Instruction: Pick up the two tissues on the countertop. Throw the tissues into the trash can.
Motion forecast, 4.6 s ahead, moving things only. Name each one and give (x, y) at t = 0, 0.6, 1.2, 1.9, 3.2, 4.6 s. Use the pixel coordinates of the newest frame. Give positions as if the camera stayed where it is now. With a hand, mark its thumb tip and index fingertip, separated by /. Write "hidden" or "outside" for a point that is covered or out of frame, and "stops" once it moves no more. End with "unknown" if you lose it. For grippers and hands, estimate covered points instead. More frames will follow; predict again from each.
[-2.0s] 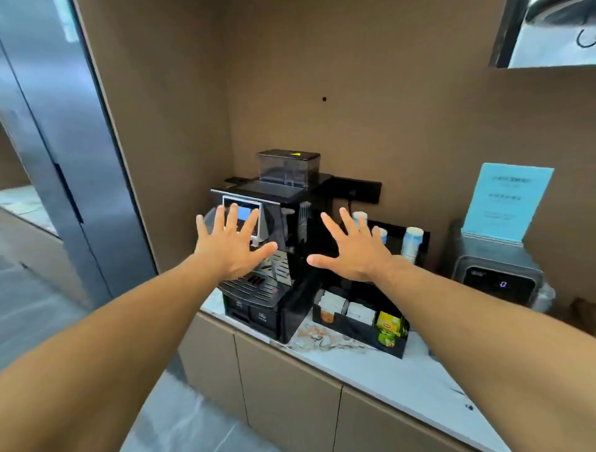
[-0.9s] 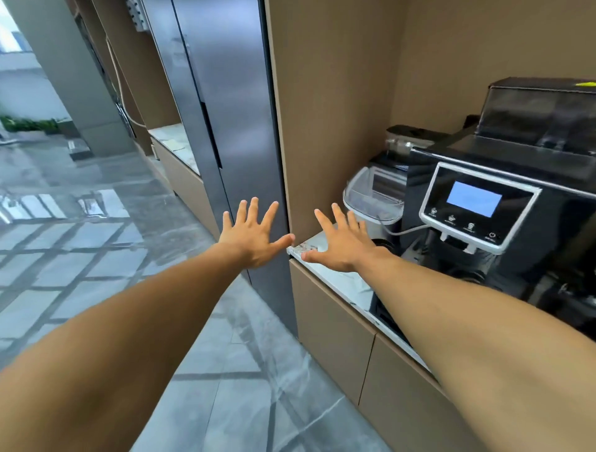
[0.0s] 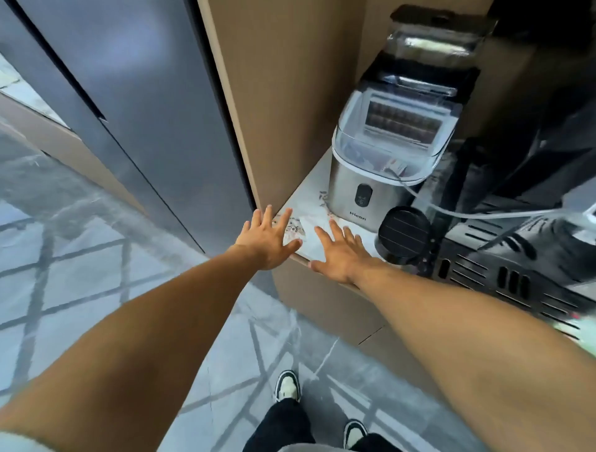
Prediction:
crumpled white tissue: (308, 233) (308, 233) (320, 227) (320, 258) outside outside
crumpled white tissue: hidden (344, 242) (347, 243) (351, 277) outside outside
left hand: (300, 238)/(288, 207) (314, 230)/(321, 216) (311, 232)/(321, 226) (308, 251)/(320, 252) outside outside
right hand: (311, 262)/(318, 224) (357, 261)/(355, 234) (356, 257)/(359, 246) (366, 294)/(362, 283) outside outside

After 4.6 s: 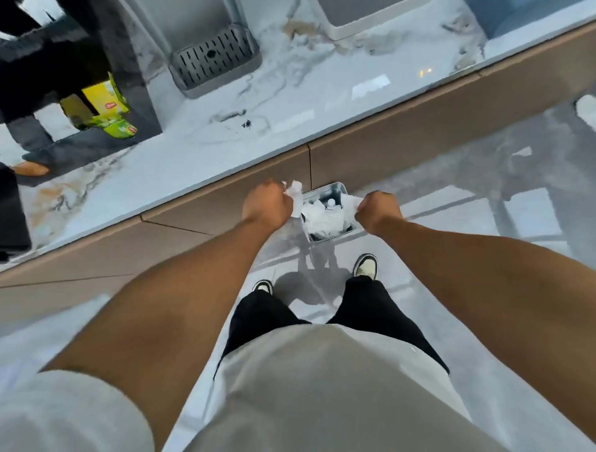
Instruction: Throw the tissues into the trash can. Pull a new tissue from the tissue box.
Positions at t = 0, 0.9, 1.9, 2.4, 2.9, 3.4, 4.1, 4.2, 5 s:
crumpled white tissue: (294, 198) (325, 216) (320, 213) hidden hidden hidden hidden hidden hidden
crumpled white tissue: (350, 207) (341, 211) (334, 215) hidden hidden hidden hidden hidden hidden
left hand: (280, 198)/(280, 200) (315, 220)/(315, 215) (326, 216)/(314, 212) (318, 211)/(299, 203) (304, 188)/(278, 177) (302, 97)/(268, 66) outside outside outside
right hand: (365, 215)/(366, 219) (352, 213)/(350, 218) (338, 214)/(339, 208) (324, 205)/(328, 183) (328, 181)/(337, 152) (334, 106)/(354, 65) outside outside outside

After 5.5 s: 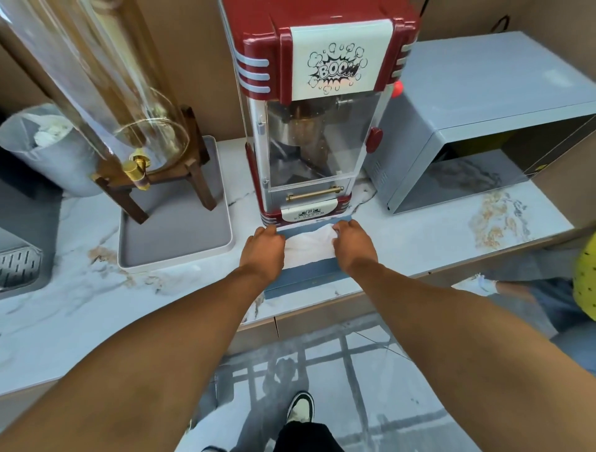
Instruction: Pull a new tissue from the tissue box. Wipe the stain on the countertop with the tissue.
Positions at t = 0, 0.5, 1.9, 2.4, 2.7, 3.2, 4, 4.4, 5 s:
folded white tissue: (309, 247) (271, 252) outside outside outside outside outside outside outside
left hand: (274, 248)/(277, 244) (230, 254)/(234, 251) outside outside outside outside outside stops
right hand: (339, 235)/(338, 224) (303, 240)/(299, 229) outside outside outside outside outside outside outside

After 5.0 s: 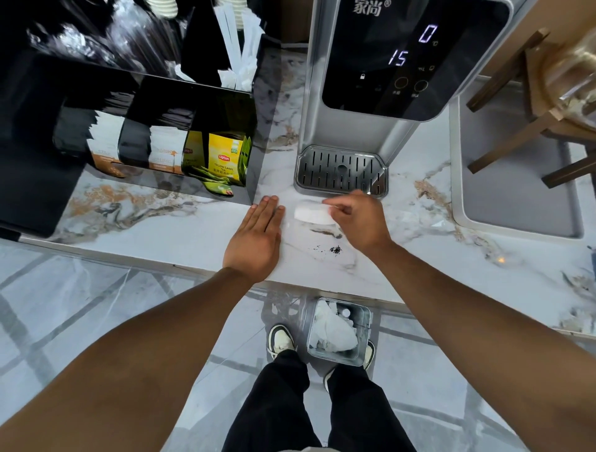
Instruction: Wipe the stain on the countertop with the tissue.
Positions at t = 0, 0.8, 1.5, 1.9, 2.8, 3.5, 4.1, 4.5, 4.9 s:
folded white tissue: (314, 213) (307, 246) (310, 260) (305, 232) (308, 232) (333, 292) (326, 230) (339, 288) (346, 226)
left hand: (274, 229)/(276, 206) (270, 232)/(275, 207) (280, 230)/(276, 208) (281, 231)/(279, 206) (286, 225)/(284, 200) stops
right hand: (331, 209)/(322, 202) (312, 231)/(303, 231) (314, 249)/(304, 255) (320, 223)/(313, 219) (321, 226)/(314, 221) (343, 281)/(337, 278) (343, 224)/(337, 221) (356, 280)/(347, 277) (364, 223)/(357, 218)

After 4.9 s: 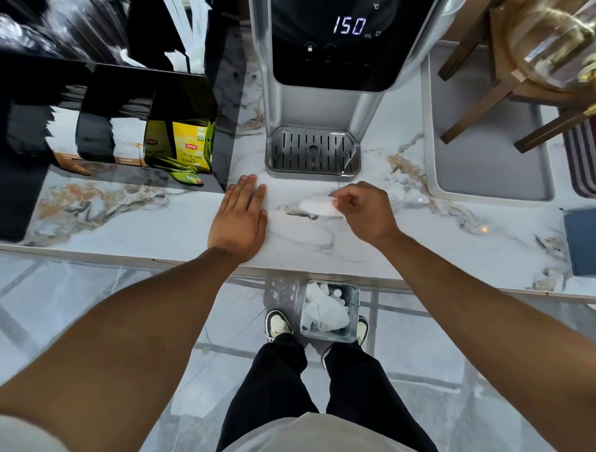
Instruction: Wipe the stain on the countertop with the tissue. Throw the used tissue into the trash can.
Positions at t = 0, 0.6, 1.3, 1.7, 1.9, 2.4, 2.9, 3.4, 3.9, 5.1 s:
folded white tissue: (320, 207) (303, 269) (310, 284) (327, 225) (334, 276) (366, 227) (338, 243) (315, 239) (332, 240) (356, 303)
left hand: (261, 209)/(257, 186) (261, 209)/(258, 185) (261, 210)/(259, 186) (261, 209)/(258, 186) (261, 209)/(258, 186) (260, 210)/(257, 187) (263, 211)/(258, 187) (263, 217)/(258, 213) (300, 229)/(288, 234) (309, 294)/(308, 301)
right hand: (338, 202)/(331, 198) (308, 256)/(301, 254) (314, 269)/(306, 267) (345, 227)/(339, 219) (345, 271)/(337, 264) (386, 236)/(382, 225) (357, 241)/(352, 233) (332, 238)/(337, 217) (363, 236)/(370, 226) (392, 302)/(391, 303)

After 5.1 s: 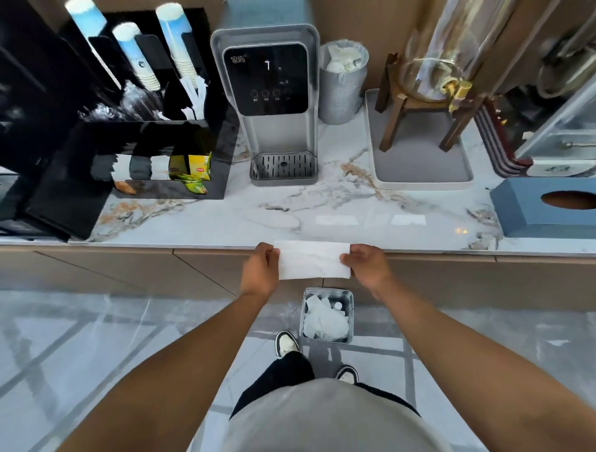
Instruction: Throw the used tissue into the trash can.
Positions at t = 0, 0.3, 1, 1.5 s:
folded white tissue: (313, 260) (320, 300) (328, 333) (326, 324)
left hand: (275, 251)/(276, 259) (284, 292)/(285, 300) (300, 326)/(301, 325) (303, 321)/(305, 326)
right hand: (343, 261)/(342, 260) (349, 294)/(351, 293) (350, 332)/(352, 332) (345, 319)/(346, 319)

